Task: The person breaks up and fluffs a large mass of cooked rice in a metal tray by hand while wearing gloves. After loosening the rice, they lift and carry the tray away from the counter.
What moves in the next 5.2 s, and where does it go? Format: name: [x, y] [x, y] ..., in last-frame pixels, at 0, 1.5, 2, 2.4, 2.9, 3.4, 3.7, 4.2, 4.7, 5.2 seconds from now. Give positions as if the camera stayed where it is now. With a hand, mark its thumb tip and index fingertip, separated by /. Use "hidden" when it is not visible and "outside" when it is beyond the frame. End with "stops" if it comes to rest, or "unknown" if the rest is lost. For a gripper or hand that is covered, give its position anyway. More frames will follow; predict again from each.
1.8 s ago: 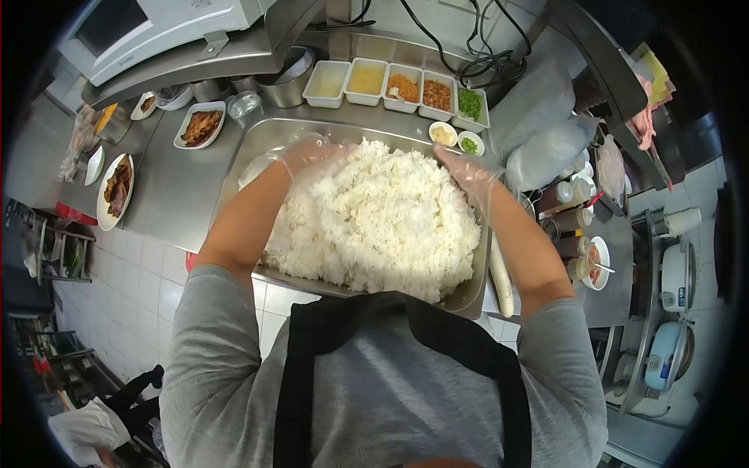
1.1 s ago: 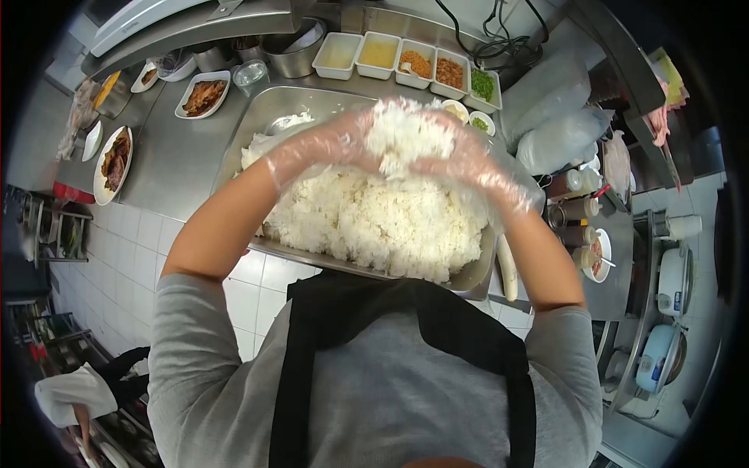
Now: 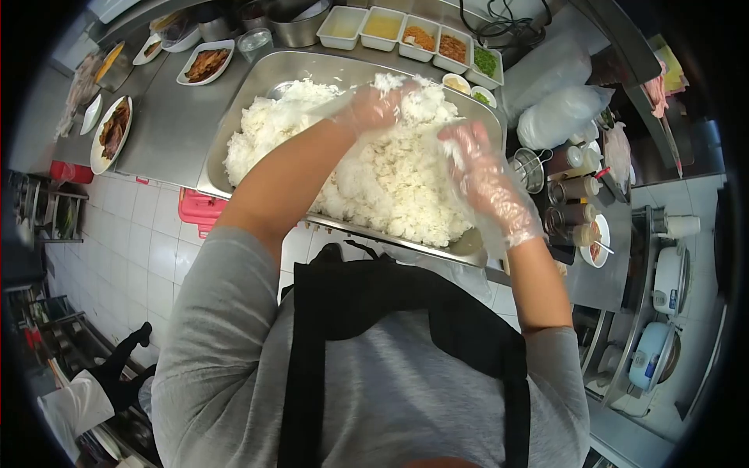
cooked white rice: [369, 164] [328, 150] [340, 157] [350, 155] [376, 154] [341, 156] [344, 148] [344, 148] [362, 159] [378, 146]
left hand: [398, 115]/[413, 87] [297, 164]/[266, 125] [331, 147]/[313, 98] [400, 176]/[407, 98] [383, 138]/[394, 102] [381, 87]/[388, 97] [385, 96]/[408, 97] [367, 99]/[393, 108] [375, 107]/[369, 87] [340, 183]/[357, 117]
right hand: [452, 163]/[447, 140] [265, 104]/[282, 106] [352, 159]/[346, 108] [437, 158]/[452, 127] [452, 142]/[459, 129] [420, 122]/[431, 113] [420, 119]/[431, 109] [369, 118]/[381, 82] [408, 116]/[407, 90] [374, 158]/[360, 130]

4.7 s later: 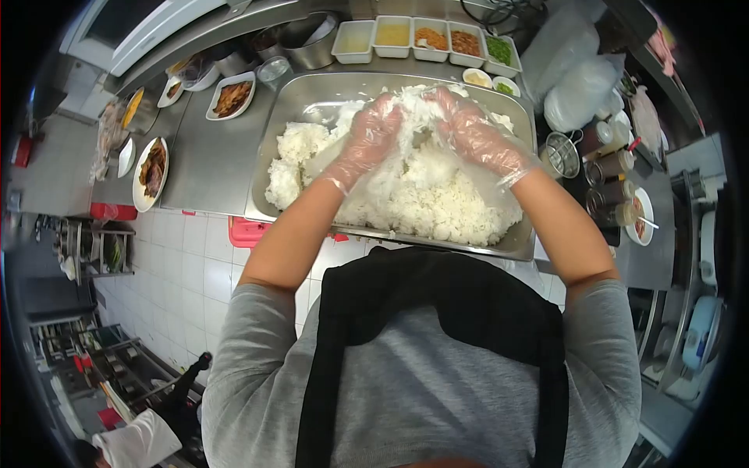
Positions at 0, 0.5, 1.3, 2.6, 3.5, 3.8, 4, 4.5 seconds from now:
cooked white rice: [398, 170] [411, 155] [405, 164] [388, 162] [373, 168] [370, 168] [374, 166] [385, 166]
left hand: [401, 118]/[392, 99] [381, 195]/[386, 131] [387, 149]/[387, 105] [381, 97]/[379, 72] [363, 175]/[336, 141] [367, 158]/[342, 117] [362, 140]/[347, 101] [391, 153]/[387, 110]
right hand: [434, 122]/[427, 95] [410, 166]/[391, 141] [451, 146]/[449, 127] [411, 90]/[393, 59] [370, 153]/[348, 110] [330, 137]/[321, 115] [335, 118]/[332, 96] [470, 148]/[450, 111]

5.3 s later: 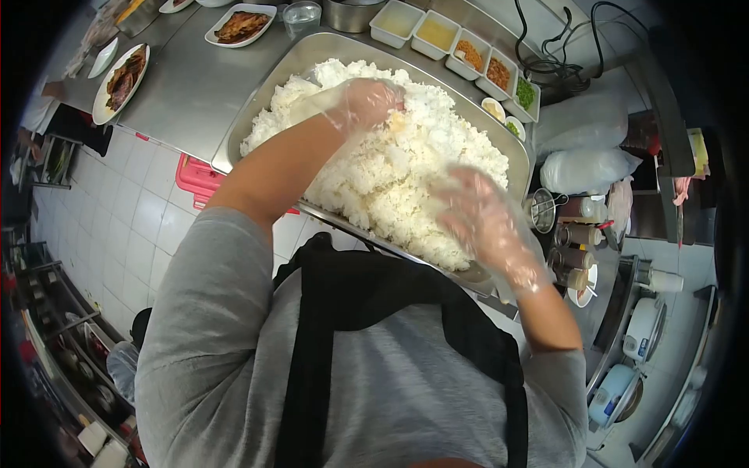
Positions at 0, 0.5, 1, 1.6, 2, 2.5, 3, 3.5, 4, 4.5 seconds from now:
cooked white rice: [386, 158] [367, 155] [348, 160] [370, 160] [384, 164] [452, 184] [457, 190] [425, 177] [392, 181] [366, 174]
left hand: [401, 115]/[403, 103] [342, 179]/[349, 155] [301, 170]/[280, 138] [304, 172]/[278, 129] [419, 185]/[420, 138] [398, 108]/[426, 117] [432, 98]/[456, 115] [399, 81]/[415, 88] [346, 110]/[348, 84] [247, 125]/[242, 105]
right hand: [440, 195]/[440, 170] [383, 177]/[382, 173] [275, 103]/[288, 94] [393, 172]/[371, 137] [441, 161]/[452, 125] [420, 131]/[427, 130] [426, 132]/[449, 112] [410, 86]/[436, 59] [397, 89]/[386, 60] [289, 100]/[296, 93]

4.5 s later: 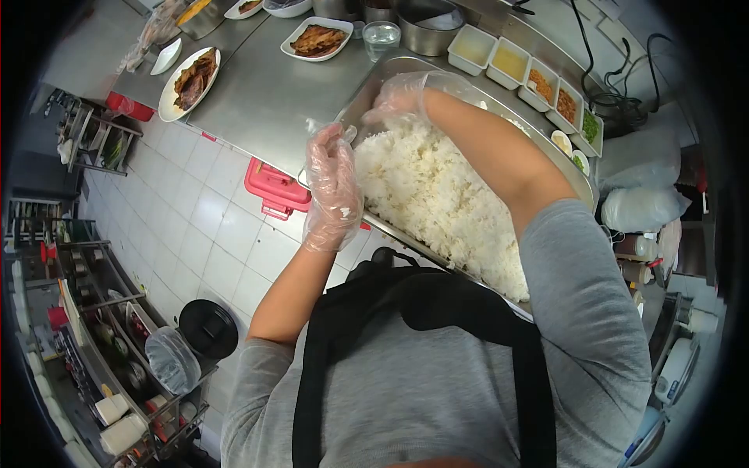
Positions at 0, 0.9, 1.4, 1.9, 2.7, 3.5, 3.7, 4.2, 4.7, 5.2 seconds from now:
cooked white rice: [445, 201] [464, 193] [433, 183] [456, 183] [461, 184] [469, 216] [470, 202] [482, 193] [469, 179] [465, 198]
left hand: [344, 147]/[339, 126] [370, 146]/[389, 124] [302, 154]/[307, 144] [402, 162]/[407, 130] [531, 148]/[541, 140] [460, 120]/[457, 103] [440, 124]/[449, 96] [437, 164]/[446, 144] [419, 121]/[420, 113] [447, 155]/[466, 141]
right hand: [374, 121]/[379, 115] [480, 212]/[455, 191] [485, 181]/[474, 145] [507, 232]/[505, 182] [538, 172]/[536, 160] [471, 86]/[468, 67] [516, 146]/[509, 118] [498, 234]/[511, 176] [419, 149]/[424, 103] [504, 193]/[515, 161]

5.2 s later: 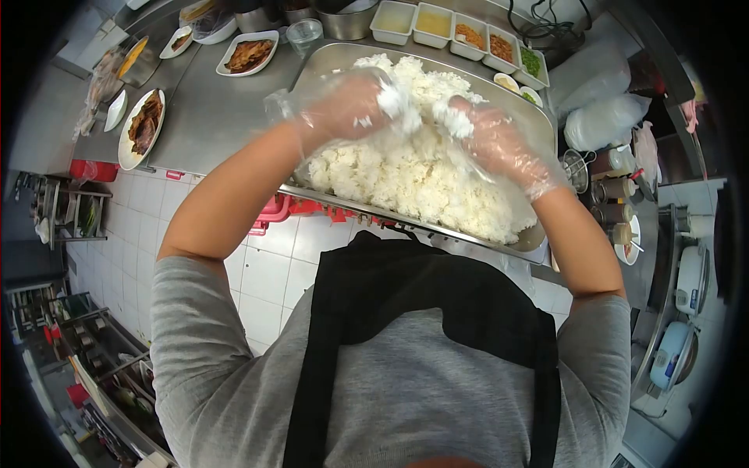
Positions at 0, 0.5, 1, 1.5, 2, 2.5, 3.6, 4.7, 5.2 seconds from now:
cooked white rice: [415, 152] [422, 139] [405, 143] [408, 148] [428, 147] [440, 141] [424, 146] [406, 138] [415, 136]
left hand: [387, 117]/[400, 99] [438, 231]/[454, 215] [347, 152]/[358, 132] [344, 124]/[345, 102] [419, 127]/[414, 114] [521, 228]/[524, 223] [489, 189]/[502, 177] [352, 150]/[373, 113] [491, 221]/[502, 214]
right hand: [452, 136]/[454, 103] [501, 201]/[494, 168] [400, 83]/[386, 89] [400, 139]/[384, 112] [498, 152]/[493, 117] [518, 118]/[514, 105] [512, 111]/[485, 102] [380, 108]/[377, 84] [518, 127]/[518, 132]

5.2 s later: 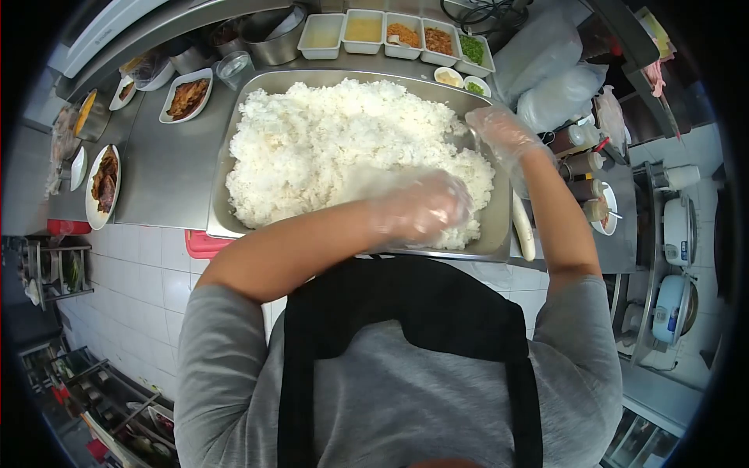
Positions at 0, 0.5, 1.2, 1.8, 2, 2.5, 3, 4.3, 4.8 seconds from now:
cooked white rice: [353, 158] [352, 157] [326, 166] [323, 165] [328, 166] [324, 167] [326, 172] [338, 181] [345, 193]
large metal tray: [365, 164] [365, 164] [365, 164] [347, 159] [353, 163] [365, 166] [359, 173] stops
left hand: [444, 232]/[455, 222] [436, 215]/[443, 209] [265, 169]/[274, 129] [210, 160]/[205, 143] [212, 175]/[206, 164] [227, 191]/[221, 183] [272, 136]/[281, 118] [415, 237]/[419, 202] [336, 168]/[326, 145]
right hand: [462, 126]/[463, 130] [446, 135]/[433, 134] [295, 106]/[277, 96] [399, 139]/[389, 139] [441, 191]/[454, 175] [356, 187]/[368, 147] [304, 173]/[292, 139] [405, 134]/[382, 142] [315, 141]/[306, 113]

